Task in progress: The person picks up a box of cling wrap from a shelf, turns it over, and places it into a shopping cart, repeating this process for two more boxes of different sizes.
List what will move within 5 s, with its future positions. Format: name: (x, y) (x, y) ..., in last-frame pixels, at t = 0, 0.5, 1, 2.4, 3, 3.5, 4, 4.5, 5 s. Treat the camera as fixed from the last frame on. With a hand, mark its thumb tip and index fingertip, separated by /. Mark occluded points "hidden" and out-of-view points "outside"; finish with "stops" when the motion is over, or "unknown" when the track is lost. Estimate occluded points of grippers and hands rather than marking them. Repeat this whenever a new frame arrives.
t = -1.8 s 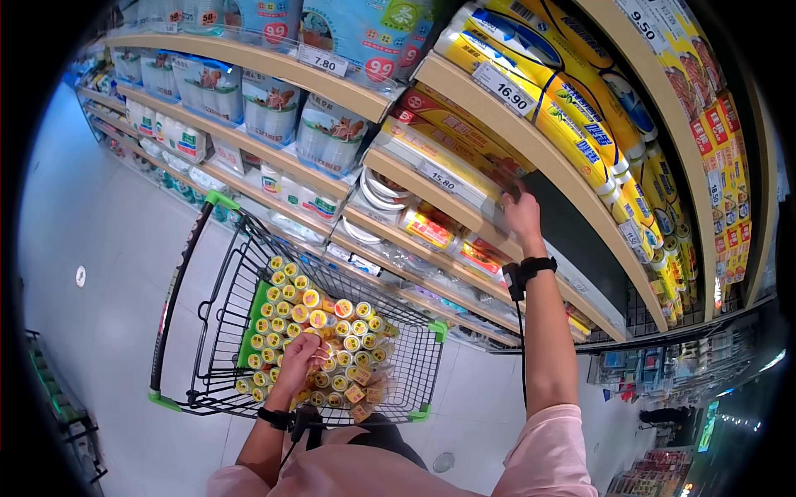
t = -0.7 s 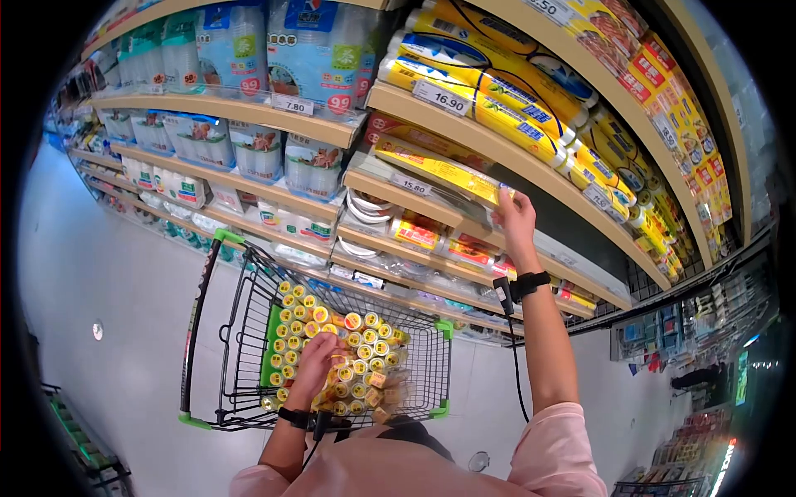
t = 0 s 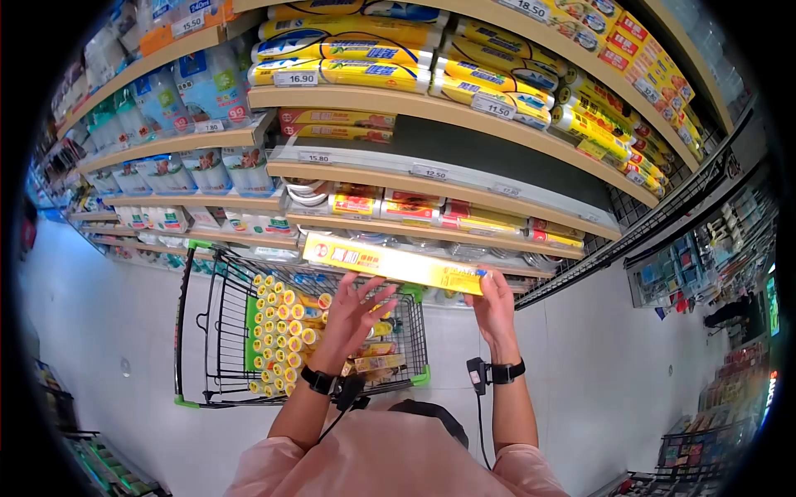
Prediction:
yellow cling wrap box: (394, 263) (449, 310) (497, 323) (487, 333) (481, 333) (479, 331) (477, 333) (439, 338) (392, 332)
left hand: (351, 286)/(368, 271) (414, 309)/(428, 306) (448, 323)/(468, 330) (451, 345)/(458, 326) (460, 341)/(463, 328) (453, 336)/(462, 326) (456, 344)/(461, 328) (415, 352)/(422, 353) (323, 332)/(328, 332)
right hand: (486, 276)/(478, 268) (513, 330)/(522, 297) (491, 355)/(496, 325) (555, 340)/(548, 319) (545, 343)/(544, 310) (533, 353)/(544, 316) (535, 346)/(542, 314) (491, 337)/(491, 320) (417, 331)/(425, 319)

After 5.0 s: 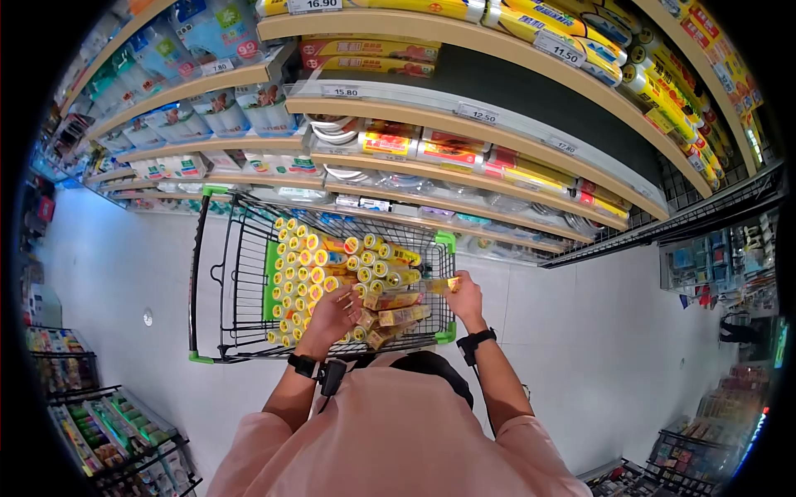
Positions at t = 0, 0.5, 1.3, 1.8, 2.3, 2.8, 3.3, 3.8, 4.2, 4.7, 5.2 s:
yellow cling wrap box: (420, 287) (401, 297) stops
yellow cling wrap box: (369, 50) (369, 50) (369, 50) (369, 50) (369, 50) (345, 46) (352, 98) (344, 199) (335, 208) (345, 203) (357, 221)
left hand: (345, 288)/(351, 287) (309, 287)/(310, 290) (332, 262)/(333, 266) (316, 261)/(319, 264) (297, 261)/(301, 265) (293, 262)/(296, 266) (294, 244)/(304, 239) (295, 206)/(328, 205) (301, 216)/(312, 206) (299, 209)/(330, 201) (318, 212)/(353, 214)
right hand: (448, 289)/(458, 276) (395, 306)/(399, 285) (467, 208)/(470, 198) (438, 65)/(449, 58) (427, 39)/(439, 36) (425, 41)/(433, 35) (447, 99)/(446, 101) (412, 224)/(437, 186) (413, 229)/(435, 191) (412, 241)/(439, 203) (384, 259)/(405, 206)

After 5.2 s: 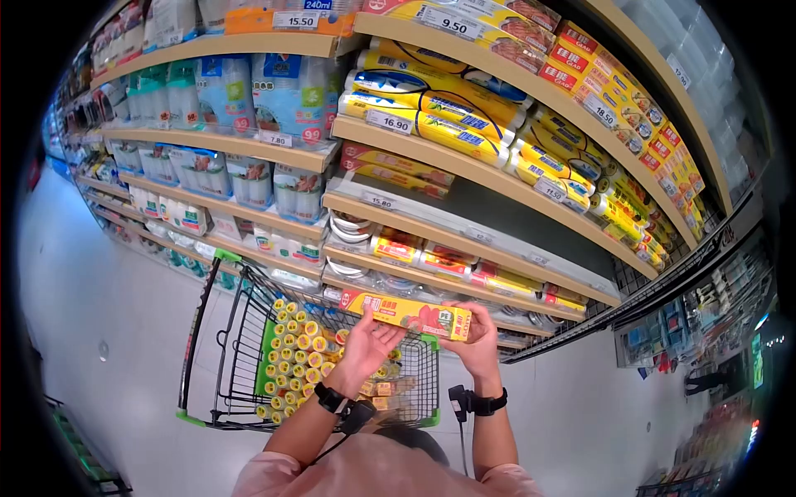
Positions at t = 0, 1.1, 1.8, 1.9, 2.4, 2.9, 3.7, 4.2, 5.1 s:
yellow cling wrap box: (405, 314) (401, 330) (413, 331) (420, 334) (470, 377) (452, 384) (411, 367) (382, 359) (385, 358)
left hand: (366, 304)/(389, 308) (368, 321)/(377, 317) (389, 329)/(394, 320) (403, 337)/(401, 324) (464, 397)/(457, 376) (410, 413)/(405, 402) (368, 407)/(366, 403) (314, 388)/(315, 385) (364, 394)/(362, 391)
right hand: (437, 343)/(456, 306) (417, 382)/(439, 324) (459, 376)/(474, 353) (459, 382)/(472, 357) (488, 395)/(499, 358) (469, 390)/(477, 373) (422, 372)/(428, 360) (386, 368)/(384, 349) (426, 400)/(425, 395)

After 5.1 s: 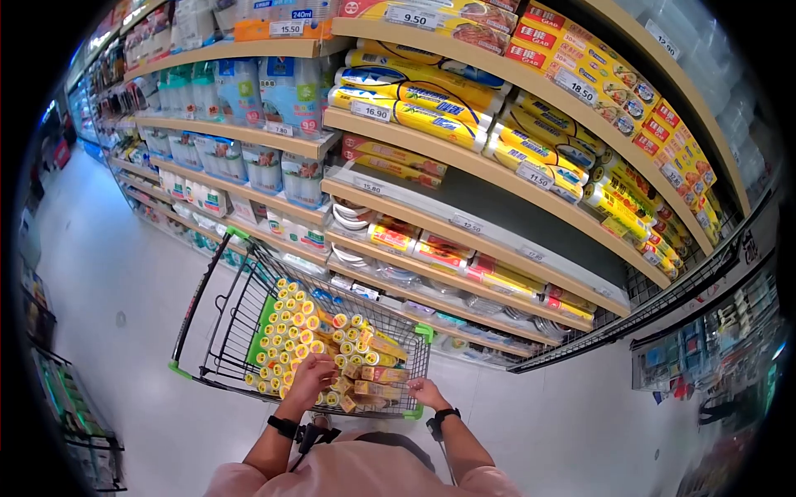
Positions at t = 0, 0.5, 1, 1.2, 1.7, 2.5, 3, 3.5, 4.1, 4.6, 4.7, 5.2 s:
yellow cling wrap box: (394, 154) (394, 154) (394, 154) (394, 154) (402, 162) (396, 170) (411, 260) (422, 357) (434, 392) stops
left hand: (330, 363)/(330, 361) (325, 358)/(324, 355) (288, 309)/(286, 306) (281, 300)/(282, 297) (263, 287)/(266, 285) (274, 295)/(276, 292) (330, 301)/(340, 295) (379, 352)/(395, 345) (405, 416)/(414, 373) (401, 393)/(403, 357) stops
right hand: (408, 390)/(408, 385) (424, 353)/(424, 346) (430, 209)/(436, 194) (431, 184)/(441, 169) (434, 177)/(439, 175) (434, 179)/(440, 189) (481, 299)/(472, 302) (478, 390)/(496, 363) (493, 403)/(512, 376) (497, 409)/(514, 384) (493, 412)/(511, 385) (482, 421)/(504, 385)

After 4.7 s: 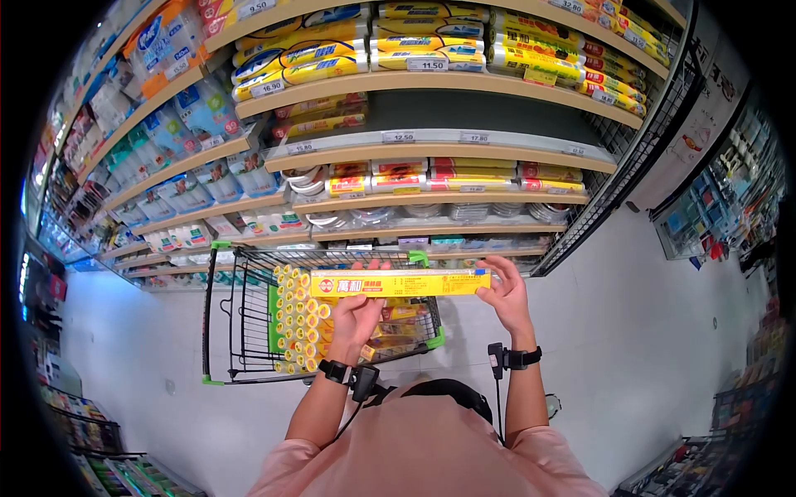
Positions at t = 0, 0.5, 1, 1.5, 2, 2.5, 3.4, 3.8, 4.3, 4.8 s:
yellow cling wrap box: (400, 283) (401, 284) (408, 278) (414, 285) (412, 281) (407, 282) (414, 275) (407, 272) (380, 289) (390, 305)
left hand: (365, 298)/(361, 265) (364, 297)/(360, 261) (381, 298)/(373, 254) (383, 286)/(390, 277) (390, 296)/(386, 283) (369, 279)/(386, 285) (375, 281)/(385, 287) (322, 293)/(329, 294) (295, 297)/(302, 296) (297, 298)/(302, 298)
right hand: (477, 294)/(487, 260) (471, 308)/(480, 263) (482, 293)/(491, 263) (490, 292)/(490, 275) (487, 295)/(486, 281) (476, 306)/(490, 267) (423, 267)/(443, 256) (404, 275)/(413, 262) (366, 291)/(376, 274) (382, 300)/(384, 287)

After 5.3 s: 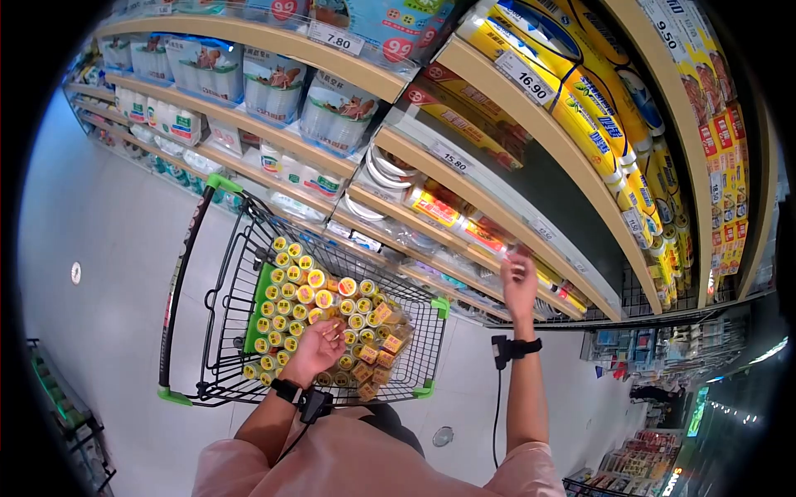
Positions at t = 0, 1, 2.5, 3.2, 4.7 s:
yellow cling wrap box: (463, 127) (459, 130) (529, 372) (526, 392) (520, 406)
left hand: (331, 322)/(336, 322) (324, 299)/(330, 297) (498, 398)/(500, 371) (507, 423)/(505, 404) (495, 429)/(492, 407)
right hand: (504, 267)/(511, 259) (497, 168)/(509, 138) (585, 389)/(576, 378) (568, 404)/(566, 389) (566, 449)/(586, 415)

